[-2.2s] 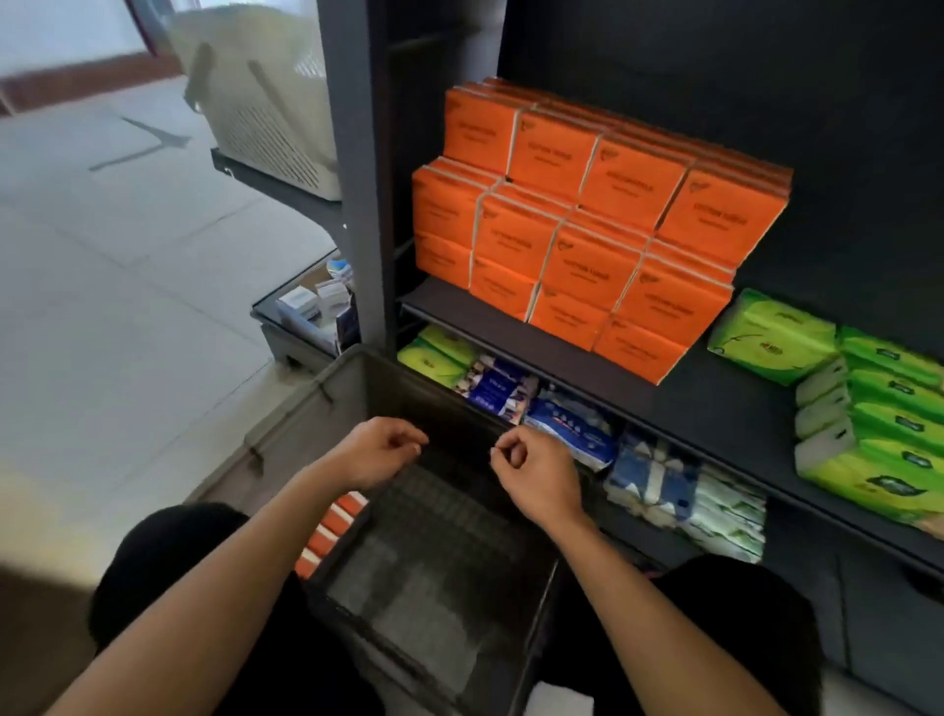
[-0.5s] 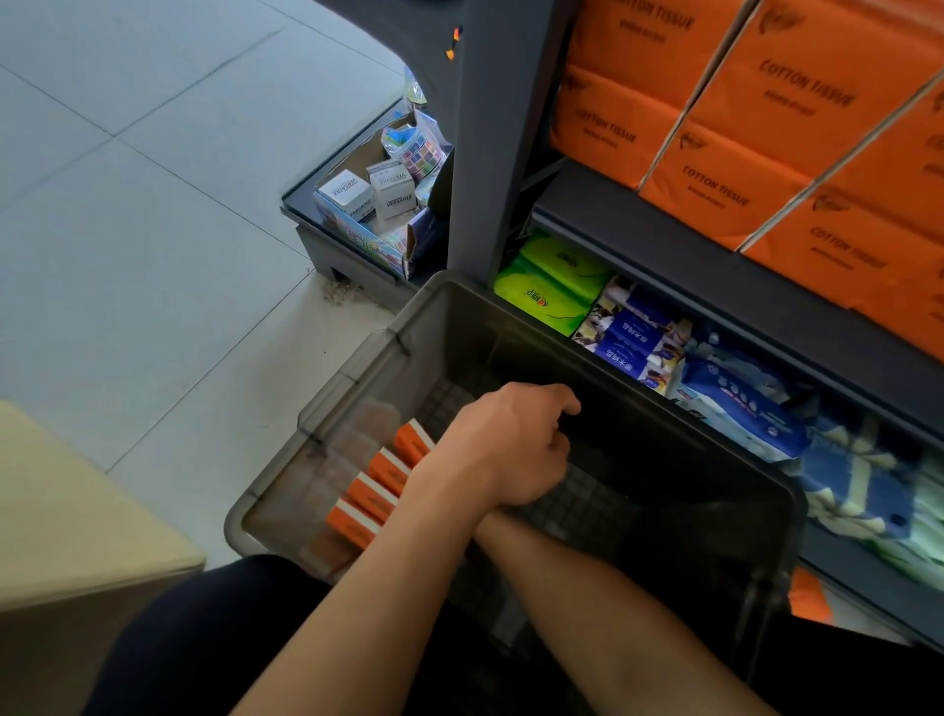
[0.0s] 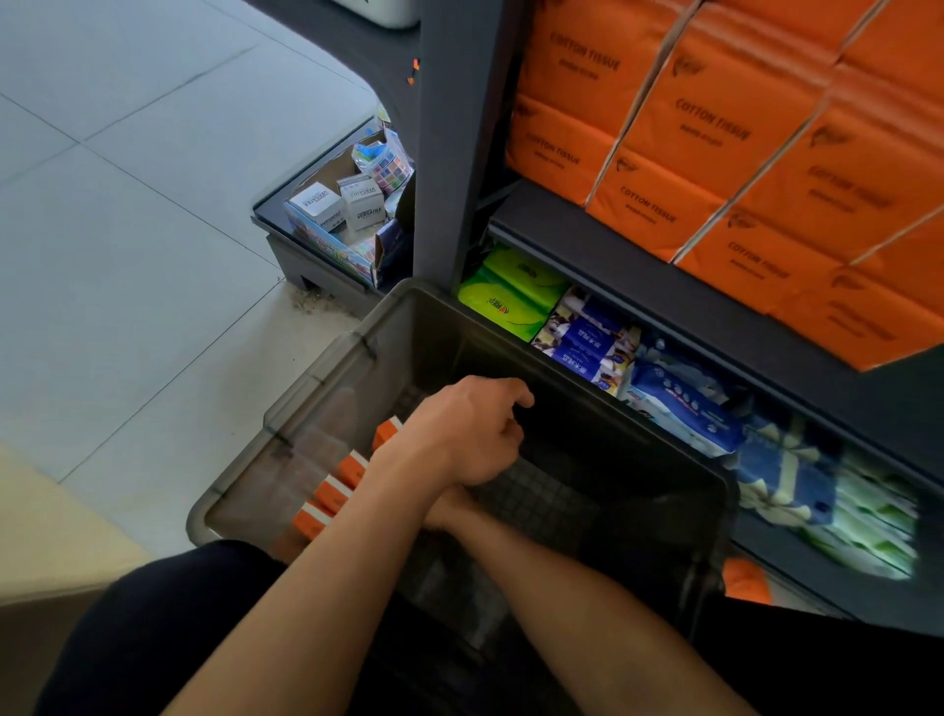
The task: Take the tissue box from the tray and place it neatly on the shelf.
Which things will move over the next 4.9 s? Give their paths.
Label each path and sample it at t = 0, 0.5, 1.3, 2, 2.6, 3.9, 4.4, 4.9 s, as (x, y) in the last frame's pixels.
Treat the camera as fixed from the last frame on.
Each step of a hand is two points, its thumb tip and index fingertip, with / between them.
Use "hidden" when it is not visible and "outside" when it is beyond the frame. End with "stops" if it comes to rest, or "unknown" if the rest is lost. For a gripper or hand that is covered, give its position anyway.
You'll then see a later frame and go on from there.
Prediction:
orange tissue pack: (416, 452) (471, 455) (576, 269) outside outside stops
orange tissue pack: (354, 469) (354, 469) (354, 469) (354, 469) (354, 469) (354, 469) (354, 469) (347, 489)
left hand: (511, 423)/(533, 389) (506, 405)/(516, 342) (572, 292)/(523, 249) outside outside (513, 358)/(522, 346) (427, 482)/(405, 449) (410, 501)/(368, 470)

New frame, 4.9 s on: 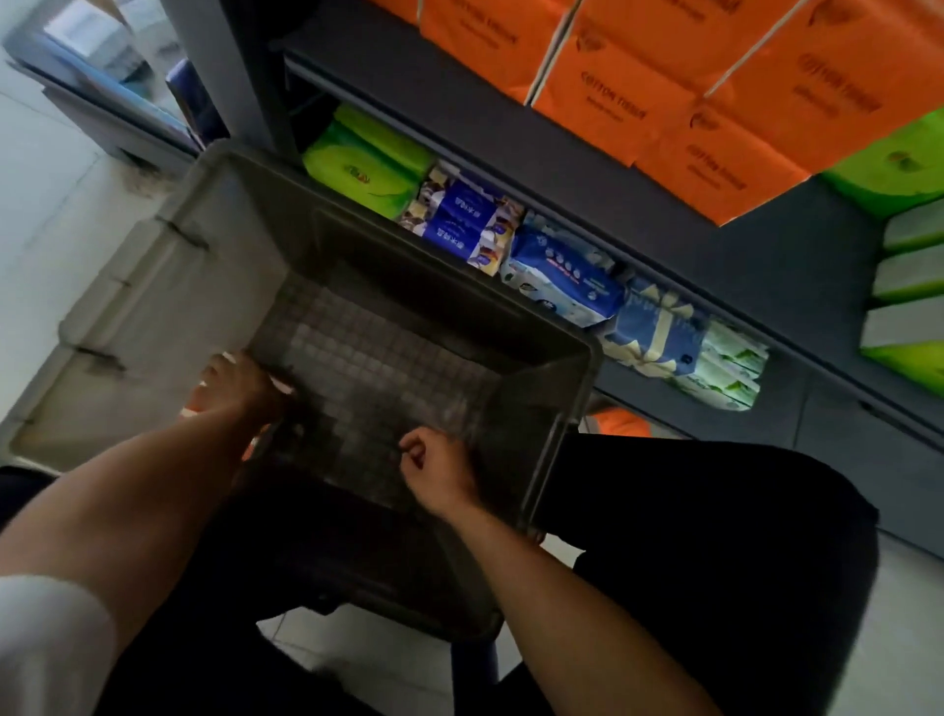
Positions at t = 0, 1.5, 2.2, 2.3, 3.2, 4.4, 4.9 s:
orange tissue pack: (239, 393) (432, 381) outside outside outside outside outside
left hand: (295, 399)/(245, 373) (429, 289)/(383, 286) outside outside outside (446, 183)/(446, 183) (301, 355)/(279, 331)
right hand: (405, 458)/(399, 450) (438, 355)/(456, 319) outside outside outside (464, 207)/(465, 186) (397, 410)/(398, 402)

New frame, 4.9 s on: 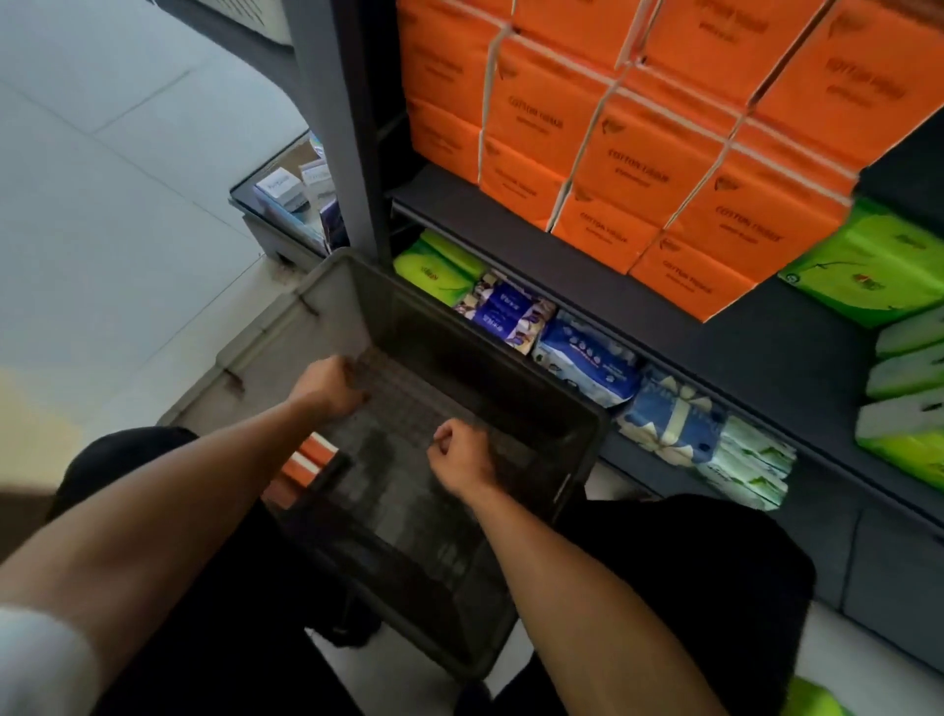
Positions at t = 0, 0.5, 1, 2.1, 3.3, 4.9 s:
orange tissue pack: (317, 449) (303, 443) (310, 448) (430, 419) (702, 75) (715, 38)
left hand: (365, 396)/(354, 378) (345, 457)/(319, 416) (349, 469)/(312, 437) (442, 397)/(410, 375) (636, 67)/outside (660, 126)/(671, 96)
right hand: (430, 450)/(432, 444) (451, 481)/(452, 475) (444, 474)/(444, 466) (441, 434)/(457, 397) (723, 117)/(770, 39) (709, 136)/(729, 87)

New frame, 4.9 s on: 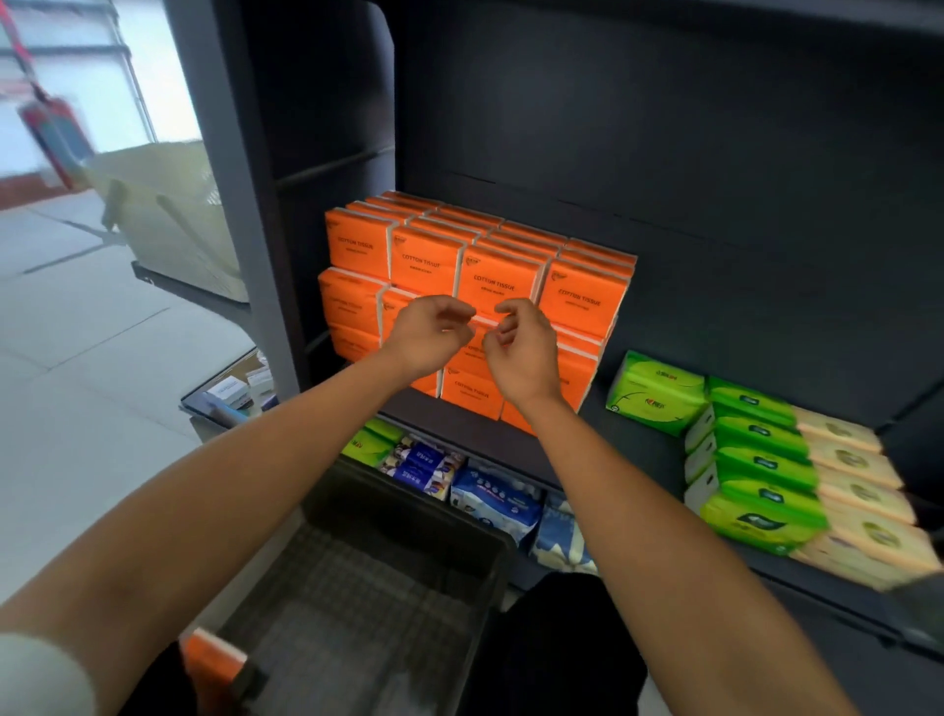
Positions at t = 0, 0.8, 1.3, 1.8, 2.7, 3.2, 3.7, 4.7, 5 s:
orange tissue pack: (214, 664) (214, 664) (223, 640) (228, 627) (271, 602) (345, 578) (397, 499) (579, 305) (579, 307)
left hand: (468, 329)/(472, 314) (300, 538)/(299, 538) unknown
right hand: (494, 332)/(496, 309) (363, 563)/(363, 555) (369, 637)/(369, 627) (370, 637)/(369, 627) (363, 637)/(361, 624) (353, 606)/(371, 567) (412, 491)/(431, 471) (588, 318)/(609, 293) (582, 325)/(610, 292)

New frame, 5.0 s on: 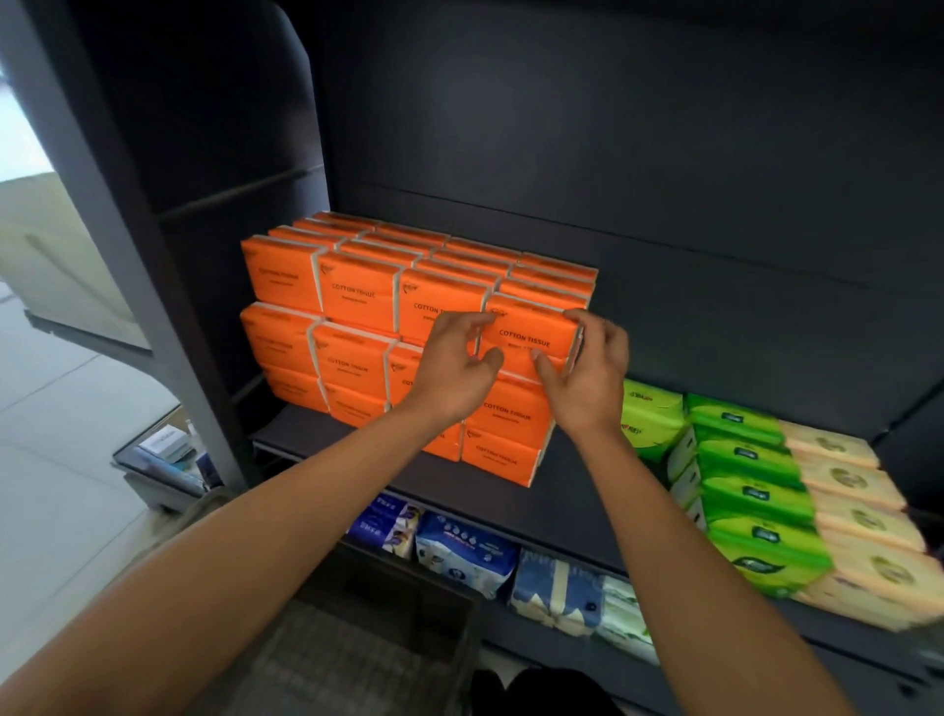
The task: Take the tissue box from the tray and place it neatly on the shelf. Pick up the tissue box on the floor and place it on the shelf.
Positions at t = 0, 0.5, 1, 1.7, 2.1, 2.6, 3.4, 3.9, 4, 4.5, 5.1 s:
orange tissue pack: (592, 715) (592, 715) (592, 715) (592, 715) (592, 715) (592, 715) outside hidden hidden hidden outside
left hand: (494, 346)/(492, 313) (464, 330)/(455, 305) (465, 339)/(457, 313) (572, 417)/(585, 402) (673, 564)/(688, 555) (683, 693)/(703, 702) (691, 679)/(704, 680) (693, 661)/(706, 655) (690, 659)/(702, 650) (735, 668)/(748, 662) (617, 696)/(625, 698)
right hand: (539, 354)/(567, 315) (514, 353)/(604, 300) (514, 356)/(602, 300) (601, 415)/(607, 400) (694, 569)/(689, 553) outside outside outside/(592, 709) outside/(607, 710) outside outside

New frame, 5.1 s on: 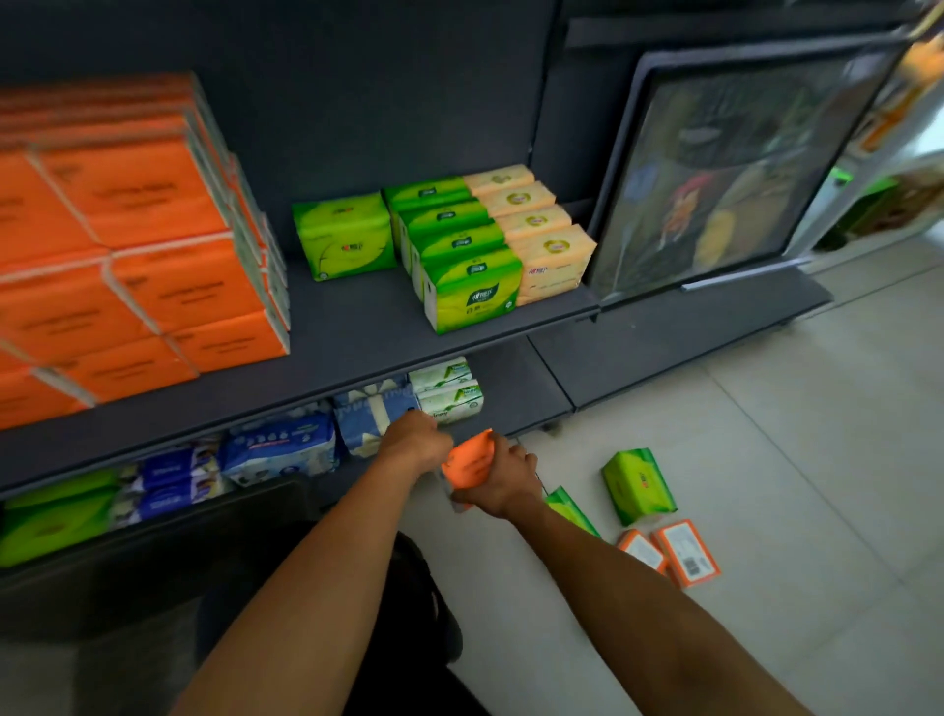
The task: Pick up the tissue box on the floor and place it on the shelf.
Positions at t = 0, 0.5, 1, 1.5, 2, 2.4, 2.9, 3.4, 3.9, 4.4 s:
orange tissue pack: (469, 461) (449, 410) (323, 319) outside outside outside outside outside outside hidden
left hand: (434, 447)/(437, 444) (432, 427)/(420, 424) (286, 329)/(262, 297) outside outside outside outside outside (184, 297)/(185, 299) (483, 373)/(489, 374)
right hand: (450, 502)/(492, 439) (423, 443)/(480, 374) (328, 352)/(372, 247) outside outside outside outside outside (235, 325)/(230, 277) (485, 399)/(479, 389)

